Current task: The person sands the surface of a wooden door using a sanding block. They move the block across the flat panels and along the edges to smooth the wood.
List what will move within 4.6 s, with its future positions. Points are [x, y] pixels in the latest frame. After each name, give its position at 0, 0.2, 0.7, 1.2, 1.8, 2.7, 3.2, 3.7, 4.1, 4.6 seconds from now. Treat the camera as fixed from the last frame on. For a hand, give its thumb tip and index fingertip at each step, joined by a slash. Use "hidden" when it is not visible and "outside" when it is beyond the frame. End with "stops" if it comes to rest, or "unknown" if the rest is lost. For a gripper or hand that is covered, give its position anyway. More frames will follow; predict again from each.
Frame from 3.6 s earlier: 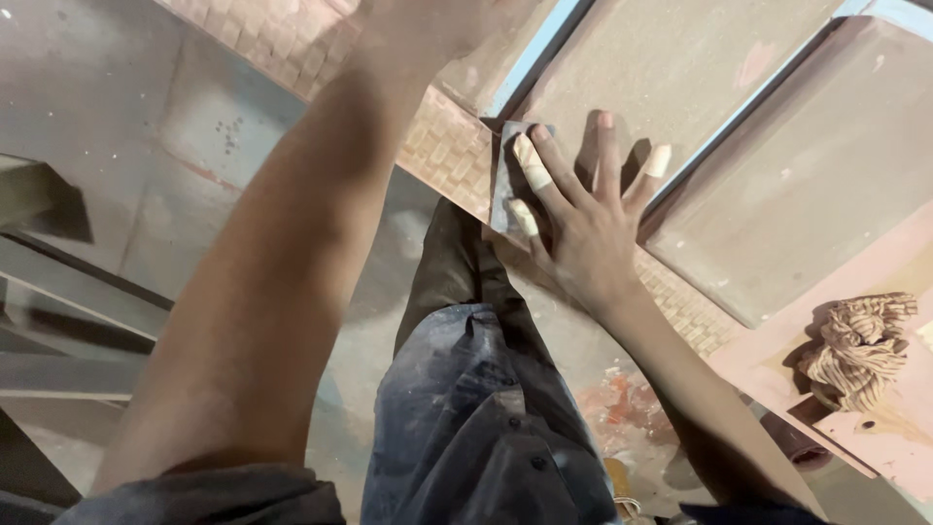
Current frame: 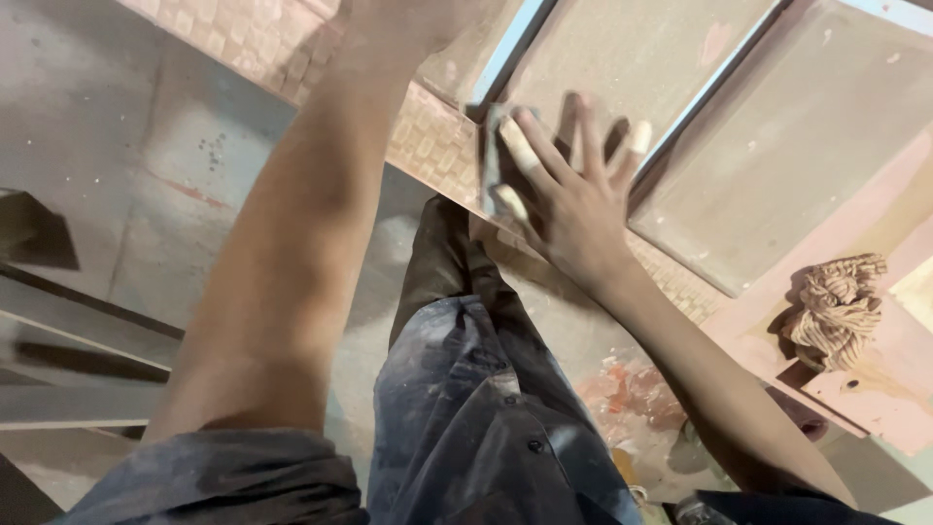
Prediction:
grey sandpaper block: [509, 160] [537, 179] [556, 194] [560, 185] [544, 193] [407, 99] [365, 141] [520, 91] [542, 80] [543, 125]
right hand: [509, 212]/[516, 131] [510, 212]/[523, 132] [536, 216]/[579, 171] [518, 179]/[593, 169] [518, 196]/[569, 186] [352, 109]/[408, 66] [380, 155]/[414, 132] [554, 226]/[583, 232] [617, 188]/[640, 234] [611, 186]/[638, 233]

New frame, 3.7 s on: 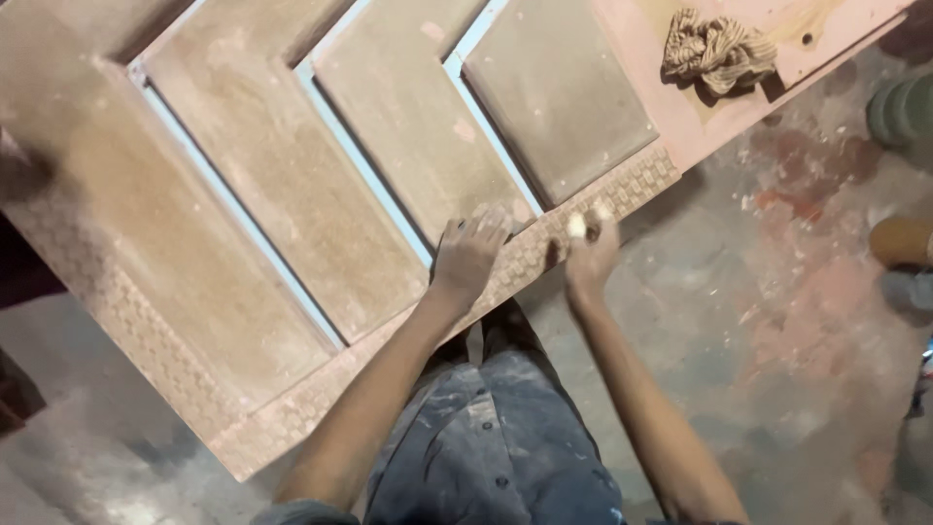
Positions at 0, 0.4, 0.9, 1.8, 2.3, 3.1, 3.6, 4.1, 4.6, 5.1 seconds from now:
grey sandpaper block: [474, 230] [472, 213] [500, 217] [477, 200] [435, 127] [411, 85] [422, 141] [436, 150] [443, 124] [437, 158]
left hand: [493, 247]/[506, 217] [503, 238]/[516, 197] [512, 259]/[530, 218] [507, 237]/[516, 200] [466, 173]/[467, 133] [444, 150]/[446, 102] [448, 179]/[455, 138] [448, 175]/[456, 138] [463, 166]/[463, 122] [463, 184]/[457, 145]
right hand: [575, 225]/[589, 202] [566, 164]/[611, 151] [563, 167]/[609, 153] [558, 178]/[605, 166] [559, 183]/[605, 172] [554, 184]/[602, 174] [553, 183]/[600, 174] [552, 182]/[600, 173] [556, 178]/[606, 172] [554, 176]/[607, 167]

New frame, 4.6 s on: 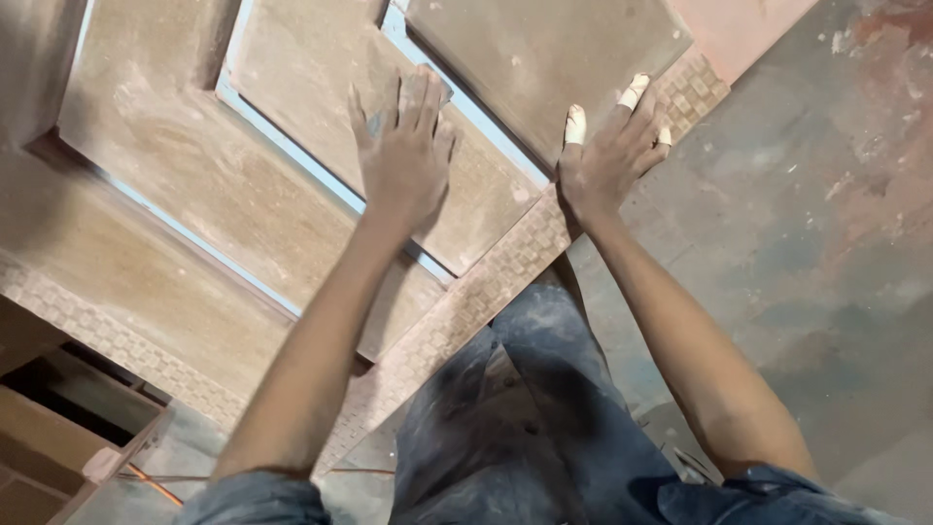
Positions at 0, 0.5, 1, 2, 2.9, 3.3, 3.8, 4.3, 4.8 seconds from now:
grey sandpaper block: [404, 111] [410, 154] [426, 170] [430, 160] [466, 182] [461, 159] [415, 127] [419, 159] [436, 146]
left hand: [443, 152]/[427, 97] [448, 175]/[430, 128] [463, 175]/[442, 123] [474, 163]/[437, 110] [509, 179]/[464, 136] [504, 171]/[456, 120] [469, 164]/[436, 111] [492, 187]/[470, 116] [496, 191]/[493, 139]
right hand: [570, 114]/[637, 83] [565, 113]/[636, 77] [567, 114]/[637, 78] [570, 106]/[640, 68] [595, 47]/[670, 67] [600, 48]/[679, 64] [605, 45]/[686, 59] [611, 46]/[695, 64] [610, 49]/[694, 66]

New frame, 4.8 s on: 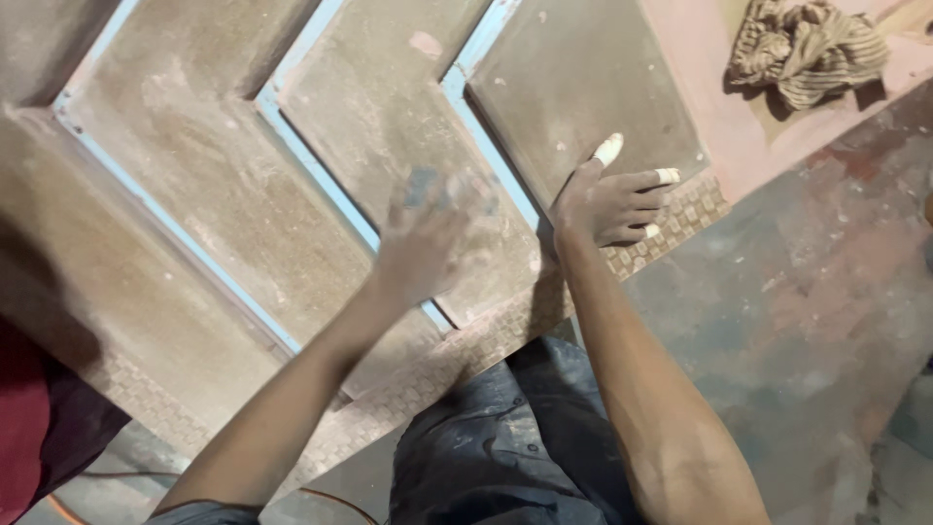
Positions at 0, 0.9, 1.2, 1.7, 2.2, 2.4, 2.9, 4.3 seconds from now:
grey sandpaper block: [445, 194] [433, 163] [443, 169] [471, 295] [529, 246] [509, 268] [513, 256] [512, 253]
left hand: [492, 249]/[501, 202] [489, 240]/[479, 176] [490, 241]/[480, 192] [517, 312]/[521, 267] [552, 298]/[558, 261] [545, 305]/[558, 262] [543, 300]/[553, 256] [555, 304]/[553, 261]
right hand: [614, 142]/[678, 177] [618, 141]/[685, 176] [616, 139]/[684, 174] [616, 139]/[686, 173] [620, 125]/[692, 157] [617, 129]/[692, 157] [598, 136]/[676, 155] [593, 126]/[671, 150]

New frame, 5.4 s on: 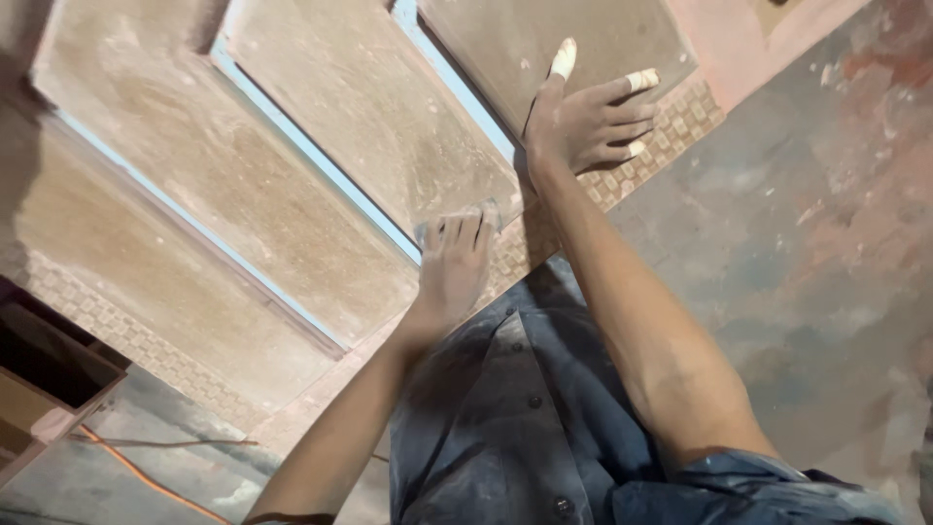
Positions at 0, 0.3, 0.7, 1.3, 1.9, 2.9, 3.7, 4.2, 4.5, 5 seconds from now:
grey sandpaper block: [458, 226] [470, 232] [492, 217] [635, 244] [602, 235] [539, 164] [532, 150] [518, 153] [552, 176] [466, 85]
left hand: [483, 246]/[485, 210] [457, 198]/[454, 197] [488, 217]/[477, 198] [479, 202]/[488, 203] [543, 225]/[528, 203] [490, 210]/[479, 184] [500, 218]/[479, 185] [506, 217]/[483, 179] [504, 222]/[481, 181] [464, 149]/[432, 93]
right hand: [567, 48]/[656, 79] [575, 57]/[660, 78] [564, 218]/[551, 209] [637, 223]/[630, 240] [641, 236]/[633, 248] [563, 199]/[545, 156] [544, 201]/[527, 163] [528, 208]/[519, 174] [561, 221]/[552, 194] [483, 137]/[464, 95]

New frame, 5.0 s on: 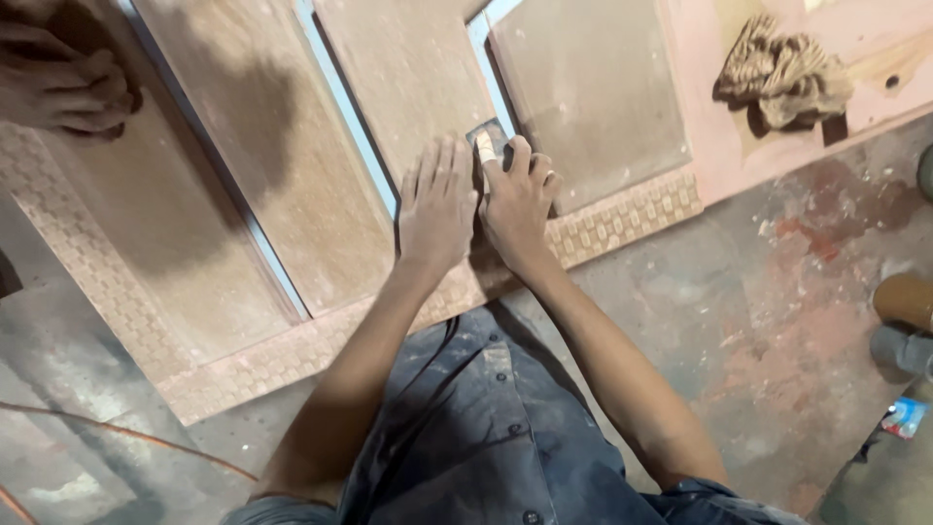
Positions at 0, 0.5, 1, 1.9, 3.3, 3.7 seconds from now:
grey sandpaper block: [487, 144] [486, 41] outside [463, 40] [496, 39] [502, 15]
left hand: [472, 193]/[459, 142] [440, 57]/[411, 10] [436, 49]/outside [424, 32]/outside [437, 53]/[402, 21] [431, 29]/outside
right hand: [490, 188]/[483, 151] [494, 83]/[483, 53] [500, 56]/[486, 16] [484, 67]/[462, 34] [496, 77]/[494, 55] [495, 72]/[489, 55]

